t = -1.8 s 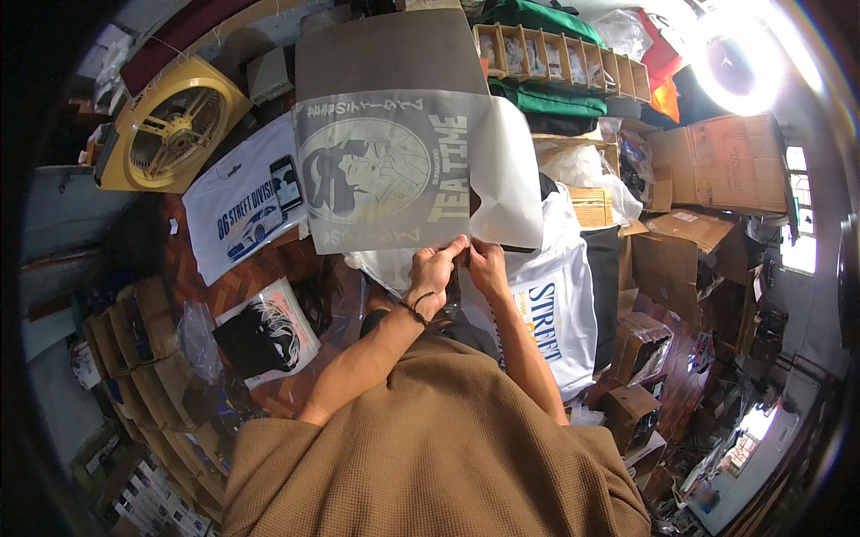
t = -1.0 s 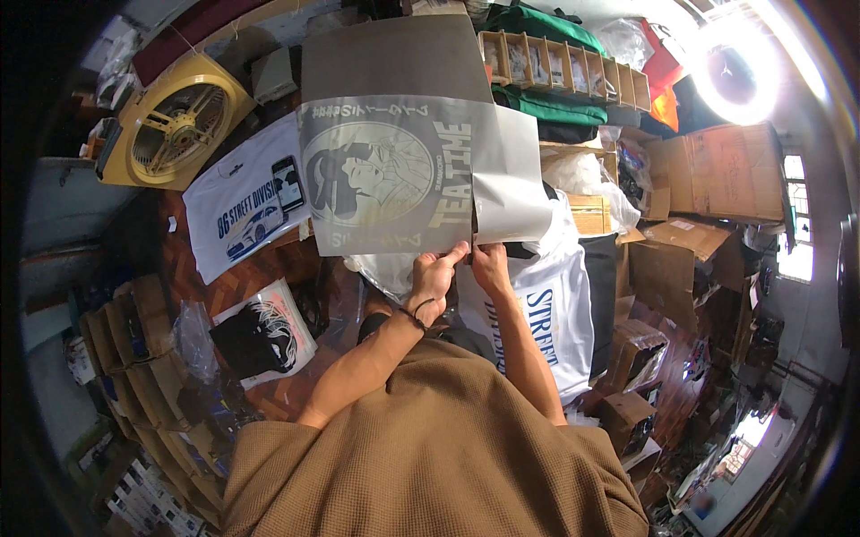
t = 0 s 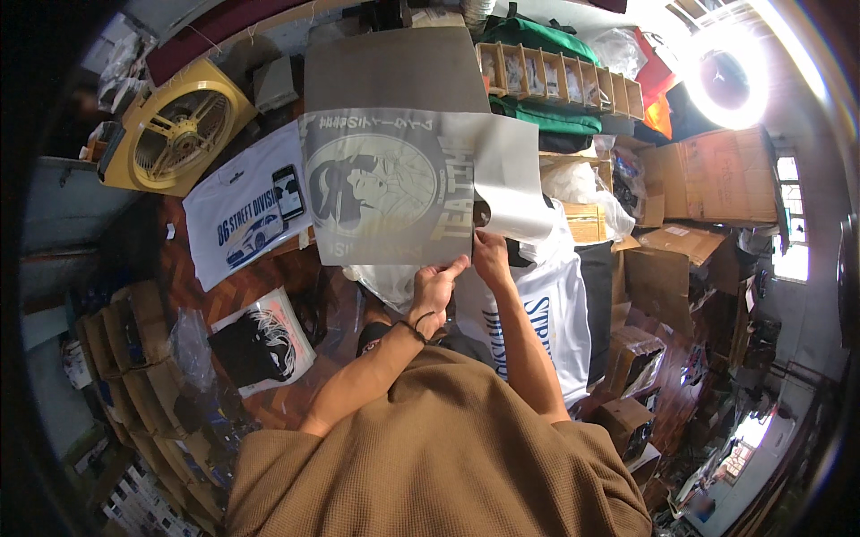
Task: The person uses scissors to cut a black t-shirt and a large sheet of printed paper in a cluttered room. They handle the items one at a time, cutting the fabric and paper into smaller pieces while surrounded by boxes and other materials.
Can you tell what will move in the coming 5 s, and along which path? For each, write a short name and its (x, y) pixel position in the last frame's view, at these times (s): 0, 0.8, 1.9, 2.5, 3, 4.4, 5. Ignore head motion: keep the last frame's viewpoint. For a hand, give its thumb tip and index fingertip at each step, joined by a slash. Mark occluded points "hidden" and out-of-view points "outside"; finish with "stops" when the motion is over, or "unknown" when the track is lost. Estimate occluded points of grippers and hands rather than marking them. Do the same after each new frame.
black-handled scissors: (474, 231) (475, 227) (476, 219) (479, 211) (482, 205) (485, 252) (508, 252)
left hand: (466, 259)/(465, 261) (437, 247)/(433, 250) (437, 250)/(435, 255) (439, 252)/(435, 257) (437, 254)/(436, 262) (434, 264)/(434, 271) (284, 248)/(291, 236)
right hand: (469, 231)/(466, 237) (466, 229)/(459, 236) (470, 221)/(466, 235) (474, 215)/(474, 231) (477, 210)/(476, 226) (468, 255)/(467, 262) (493, 256)/(495, 259)

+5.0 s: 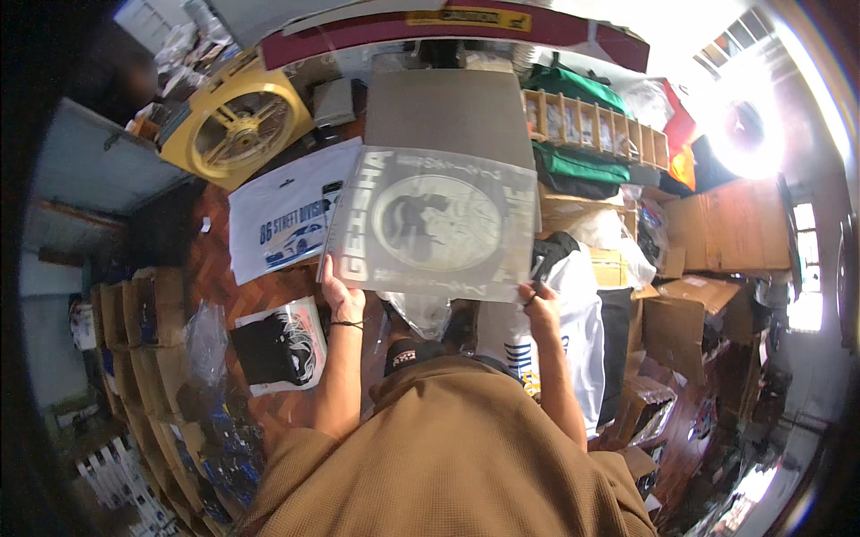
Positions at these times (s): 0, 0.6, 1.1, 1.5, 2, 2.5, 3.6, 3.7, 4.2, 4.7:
translucent geisha print sheet: (433, 224) (451, 219) (430, 189) (438, 195) (439, 180) (441, 215) (427, 203) (433, 199) (437, 203) (436, 206)
black-handled scissors: (536, 282) (566, 268) (532, 286) (500, 296) (530, 259) (569, 206) (514, 236) (519, 228) (513, 323) (486, 320)
left hand: (328, 254)/(335, 246) (358, 237)/(359, 237) (437, 284)/(437, 282) (367, 276)/(386, 267) (391, 236)/(396, 242) (428, 270)/(433, 271) (337, 250)/(339, 245) (365, 256)/(371, 252) (476, 263)/(477, 268) (478, 266)/(481, 271)
right hand: (522, 285)/(523, 288) (547, 280)/(549, 283) (518, 283)/(515, 288) (481, 296)/(483, 299) (516, 253)/(520, 253) (545, 216)/(551, 218) (496, 245)/(502, 243) (503, 239)/(509, 241) (508, 322)/(499, 335) (480, 327)/(482, 343)

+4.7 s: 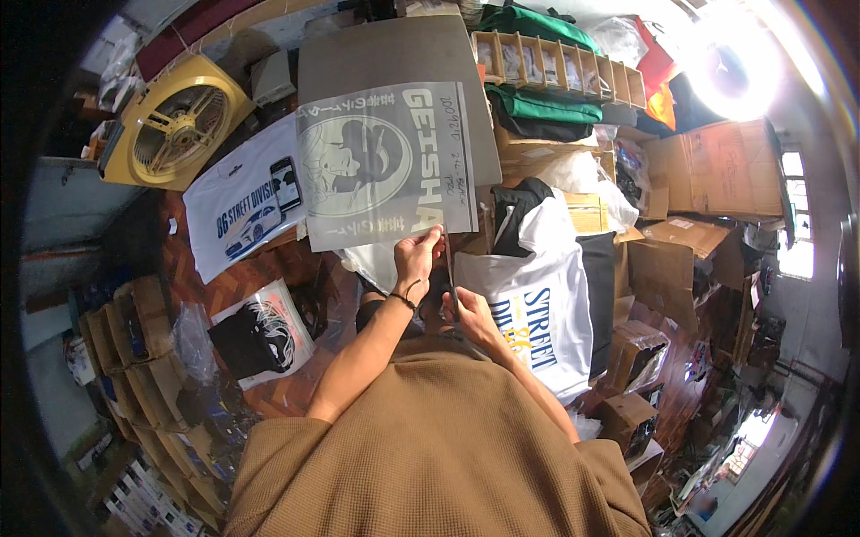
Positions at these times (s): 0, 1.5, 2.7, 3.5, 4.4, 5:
translucent geisha print sheet: (383, 168) (386, 174) (384, 189) (383, 198) (389, 207) (386, 207)
black-handled scissors: (451, 285) (456, 275) (463, 255) (464, 230) (518, 139) (480, 230)
left hand: (437, 227)/(442, 232) (448, 236)/(452, 240) (454, 260)/(458, 259) (453, 276)/(455, 277) (453, 290)/(453, 293) (446, 282)/(449, 286)
right hand: (446, 294)/(450, 310) (451, 280)/(452, 292) (456, 253)/(459, 268) (462, 233)/(463, 245) (507, 146)/(504, 169) (464, 234)/(465, 236)

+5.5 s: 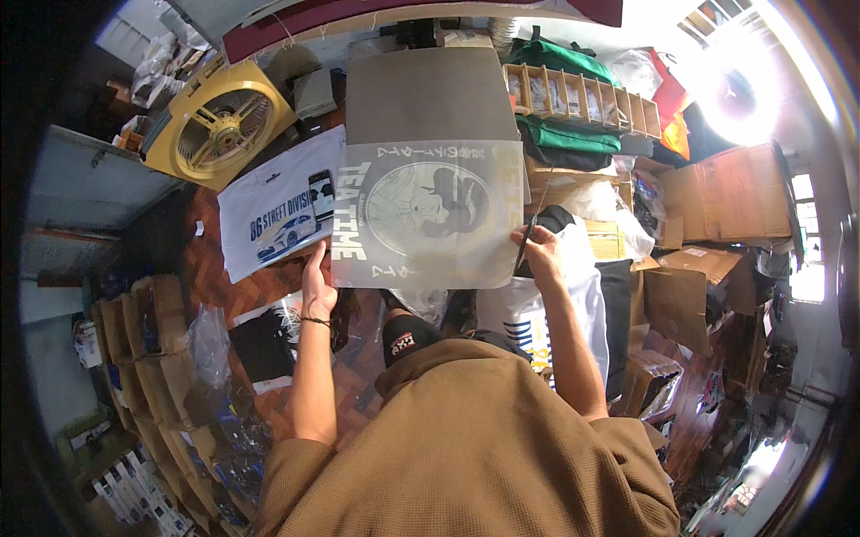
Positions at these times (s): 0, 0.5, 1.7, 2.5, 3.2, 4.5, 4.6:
translucent geisha print sheet: (427, 212) (396, 168) (419, 183) (424, 184) (428, 191) (434, 211) (434, 211)
black-handled scissors: (528, 232) (561, 167) (480, 316) (482, 316) (489, 300) (506, 246) (506, 244)
left hand: (321, 244)/(330, 239) (339, 223)/(342, 224) (477, 263)/(479, 271) (481, 266)/(483, 274) (487, 274)/(489, 285) (493, 293)/(495, 301) (493, 293)/(495, 302)
right hand: (511, 235)/(515, 234) (546, 179)/(542, 177) (475, 327)/(475, 338) (478, 327)/(478, 338) (485, 309)/(488, 324) (503, 250)/(506, 260) (503, 249)/(506, 259)

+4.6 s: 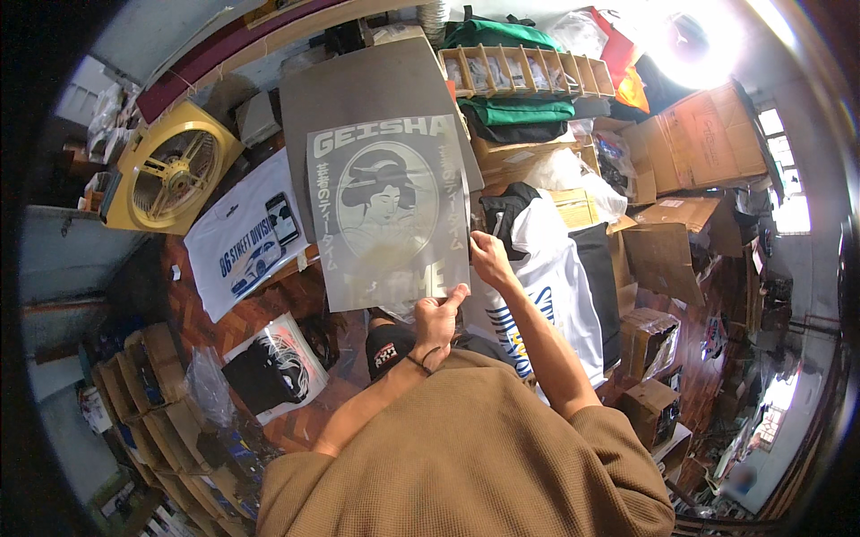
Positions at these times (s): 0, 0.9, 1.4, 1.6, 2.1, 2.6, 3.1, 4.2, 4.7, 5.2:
translucent geisha print sheet: (388, 215) (389, 221) (392, 227) (394, 234) (412, 244) (406, 241) (482, 124) (384, 159) (377, 173) (382, 175)
black-handled scissors: (470, 234) (474, 206) (477, 204) (480, 194) (514, 163) (492, 137) (592, 238) (504, 222) (484, 243) (466, 300)
left hand: (463, 287)/(467, 295) (461, 302)/(464, 310) (456, 311)/(458, 324) (450, 324)/(448, 338) (455, 325)/(450, 340) (445, 305)/(434, 298) (382, 224)/(380, 218) (410, 252)/(416, 249) (374, 237)/(381, 238) (448, 251)/(449, 257)
right hand: (468, 239)/(473, 248) (469, 212)/(472, 228) (471, 209)/(476, 222) (476, 196)/(478, 215) (494, 172)/(500, 180) (482, 160)/(487, 155) (574, 225)/(572, 216) (485, 217)/(491, 222) (463, 250)/(469, 253) (462, 314)/(468, 326)

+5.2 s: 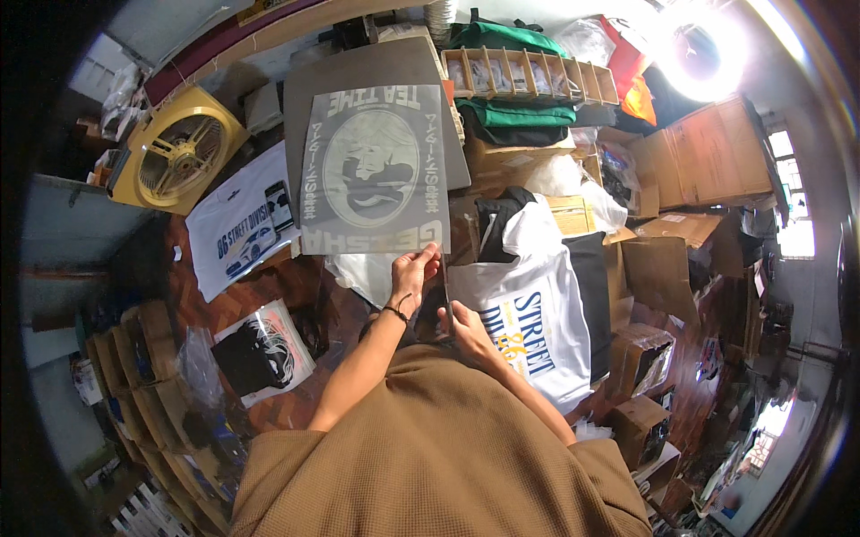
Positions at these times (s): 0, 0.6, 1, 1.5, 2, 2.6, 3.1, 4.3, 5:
translucent geisha print sheet: (374, 168) (376, 169) (377, 171) (384, 178) (387, 191) (392, 207) (400, 225) (411, 227) (526, 331)
black-handled scissors: (447, 297) (446, 299) (446, 299) (453, 288) (460, 268) (467, 250) (488, 234) (475, 283) (585, 351)
left hand: (433, 246)/(434, 253) (439, 250)/(440, 254) (441, 251)/(442, 258) (449, 261)/(449, 268) (453, 272)/(455, 278) (454, 296)/(456, 300) (451, 316)/(452, 322) (396, 295)/(411, 295) (482, 387)/(475, 382)
right hand: (442, 310)/(449, 323) (440, 308)/(448, 324) (440, 308)/(452, 325) (447, 294)/(456, 309) (456, 271)/(463, 282) (463, 259)/(467, 268) (497, 230)/(488, 240) (453, 295)/(457, 291) (579, 360)/(585, 356)

